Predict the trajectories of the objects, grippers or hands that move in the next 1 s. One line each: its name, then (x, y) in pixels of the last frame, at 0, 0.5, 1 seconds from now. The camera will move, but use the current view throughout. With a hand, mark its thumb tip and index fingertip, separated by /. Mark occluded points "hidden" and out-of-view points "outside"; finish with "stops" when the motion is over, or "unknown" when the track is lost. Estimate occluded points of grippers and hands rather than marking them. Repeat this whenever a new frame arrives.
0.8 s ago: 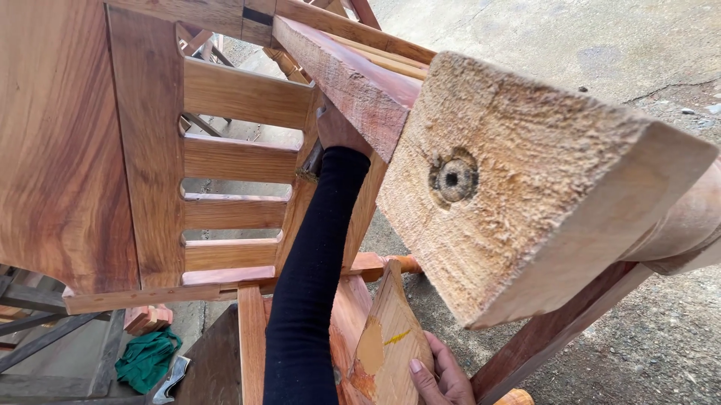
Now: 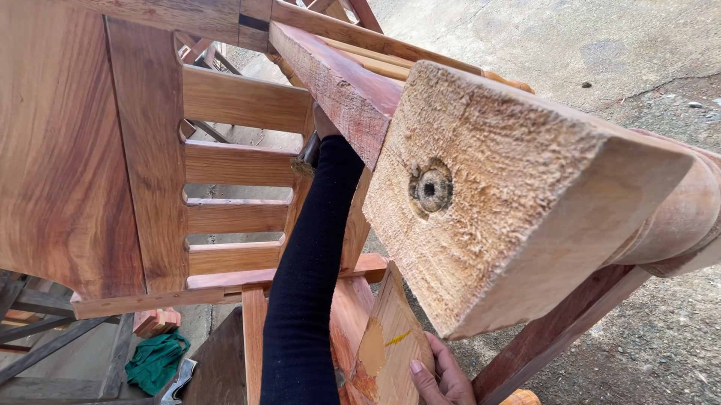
left hand: (348, 87)/(345, 74) (324, 90)/(336, 79) (324, 103)/(324, 96)

